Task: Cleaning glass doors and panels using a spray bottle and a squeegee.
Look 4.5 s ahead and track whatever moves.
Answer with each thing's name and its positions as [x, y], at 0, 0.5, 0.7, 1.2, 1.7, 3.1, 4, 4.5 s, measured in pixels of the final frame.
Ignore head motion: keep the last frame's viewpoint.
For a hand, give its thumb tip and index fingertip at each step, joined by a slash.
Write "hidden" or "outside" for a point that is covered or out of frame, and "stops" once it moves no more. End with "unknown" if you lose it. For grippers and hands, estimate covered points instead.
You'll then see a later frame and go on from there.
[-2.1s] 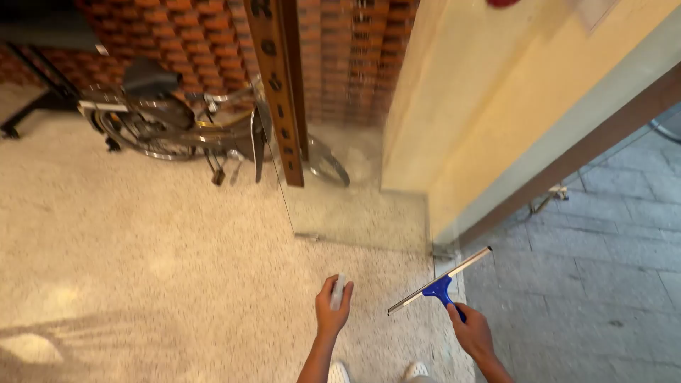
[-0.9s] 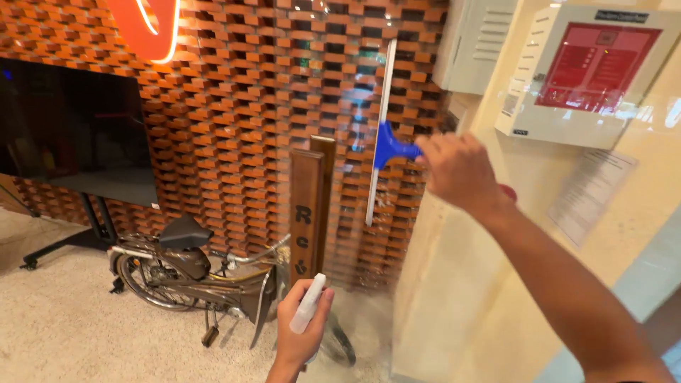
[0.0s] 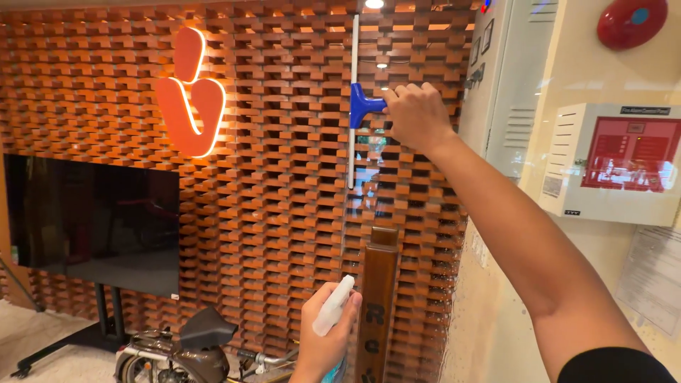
spray bottle of blue cleaner: [332, 321] [364, 326] [416, 331] [601, 363] outside outside outside outside
blue-handled squeegee: [361, 104] [412, 114] [457, 117] [645, 134] outside outside [440, 253] [403, 228]
left hand: [358, 296]/[358, 299] [388, 303]/[385, 306] [442, 308]/[438, 311] [626, 344]/[617, 341] outside outside outside outside
right hand: [384, 114]/[393, 101] [446, 121]/[446, 114] [494, 124]/[494, 119] outside outside outside [468, 256]/[469, 247] [436, 227]/[426, 216]

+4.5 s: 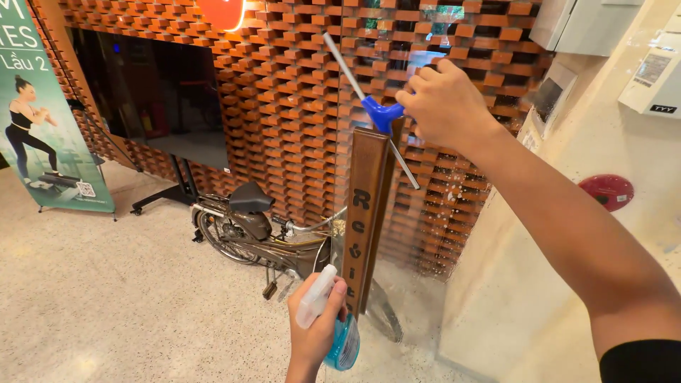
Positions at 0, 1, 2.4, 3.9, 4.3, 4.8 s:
spray bottle of blue cleaner: [330, 321] [340, 329] [542, 353] outside outside outside
blue-handled squeegee: [381, 114] [371, 128] outside outside [480, 301] [380, 247]
left hand: [343, 285]/[344, 288] [344, 291]/[347, 292] [556, 325]/[550, 328] outside [434, 381]/[432, 378] [341, 356]/[343, 354]
right hand: [421, 115]/[411, 101] [409, 126]/[408, 121] outside outside [514, 317]/[514, 306] [399, 260]/[403, 250]

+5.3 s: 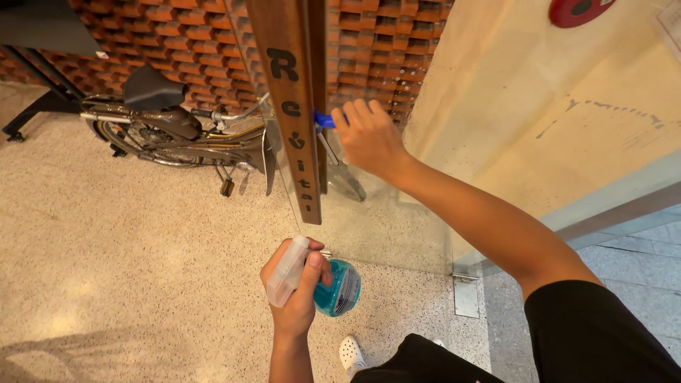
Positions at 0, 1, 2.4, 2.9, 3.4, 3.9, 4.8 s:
spray bottle of blue cleaner: [319, 282] [363, 270] outside [538, 283] [327, 319] [297, 309] [302, 294]
blue-handled squeegee: [323, 120] [390, 113] outside [575, 267] [376, 223] [320, 195] [319, 191]
left hand: [318, 254]/[321, 250] [360, 239]/[362, 237] outside [546, 261]/[538, 262] [322, 281]/[324, 287] [293, 280]/[295, 283] [300, 269]/[302, 272]
right hand: [338, 128]/[343, 116] [417, 129]/[422, 117] outside [598, 285]/[597, 269] [396, 235]/[396, 227] [344, 207]/[344, 201] [350, 205]/[345, 199]

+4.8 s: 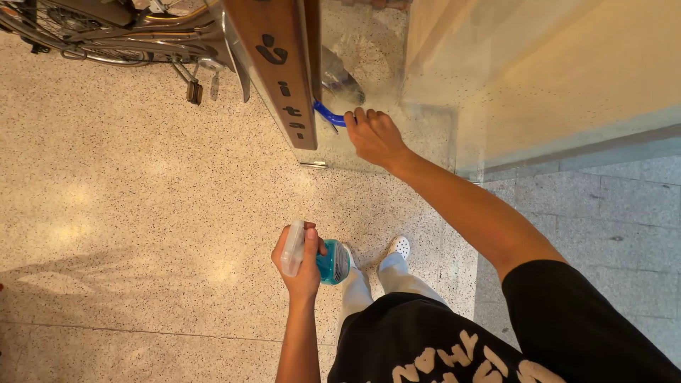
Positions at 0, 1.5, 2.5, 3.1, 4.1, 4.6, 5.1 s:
spray bottle of blue cleaner: [319, 257] [676, 246] [585, 250] [368, 255] [346, 241] [344, 237] [359, 232]
blue-handled squeegee: [325, 113] [680, 161] [574, 223] [389, 188] [326, 145] [327, 144] [370, 145]
left hand: [313, 229]/[316, 230] outside/[680, 233] [596, 238]/[589, 236] [369, 241]/[366, 239] [354, 233]/[352, 230] [352, 228]/[350, 226] [366, 223]/[363, 222]
right hand: [366, 131]/[359, 123] outside [578, 242]/[585, 237] [405, 204]/[406, 198] [342, 158]/[344, 151] [335, 153]/[336, 143] [386, 160]/[388, 153]

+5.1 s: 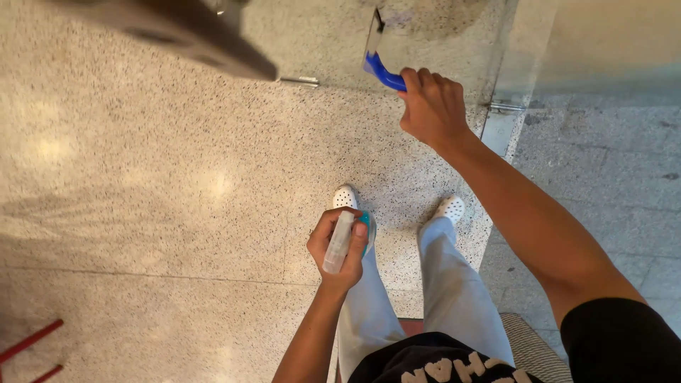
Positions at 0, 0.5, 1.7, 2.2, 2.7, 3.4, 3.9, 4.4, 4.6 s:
spray bottle of blue cleaner: [350, 236] [561, 215] outside [633, 217] outside outside outside outside outside
blue-handled squeegee: [377, 65] [567, 88] outside outside outside [674, 215] outside outside outside
left hand: [362, 223]/[357, 216] [576, 203]/[563, 196] outside [643, 210]/[636, 206] outside outside outside outside outside
right hand: [403, 94]/[407, 81] [585, 121]/[595, 111] outside outside outside [678, 233]/[659, 243] outside outside outside

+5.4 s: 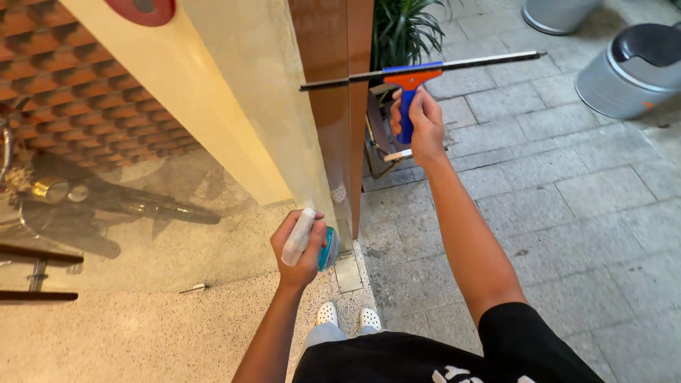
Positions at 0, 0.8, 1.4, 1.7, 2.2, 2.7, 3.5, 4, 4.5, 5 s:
spray bottle of blue cleaner: [315, 244] [301, 244] [307, 255] [316, 255] [323, 266] [331, 269] [302, 273] [191, 369] outside [141, 353]
blue-handled squeegee: [412, 78] [378, 93] [382, 133] [384, 147] [393, 182] [389, 210] [403, 245] [336, 283] [244, 334] [166, 302]
left hand: [321, 222]/[321, 219] [302, 225]/[301, 221] [306, 240]/[304, 237] [316, 243]/[315, 241] [323, 260]/[322, 257] [328, 266]/[328, 263] [302, 263]/[302, 260] [191, 353]/[192, 349] [103, 382]/[103, 382] [140, 343]/[141, 343]
right hand: [418, 92]/[398, 98] [388, 69]/[375, 84] [390, 130]/[380, 139] [387, 154]/[378, 160] [396, 186]/[394, 189] [389, 213]/[394, 217] [413, 255]/[419, 251] [343, 291]/[349, 292] [249, 348]/[256, 338] [178, 308]/[179, 302]

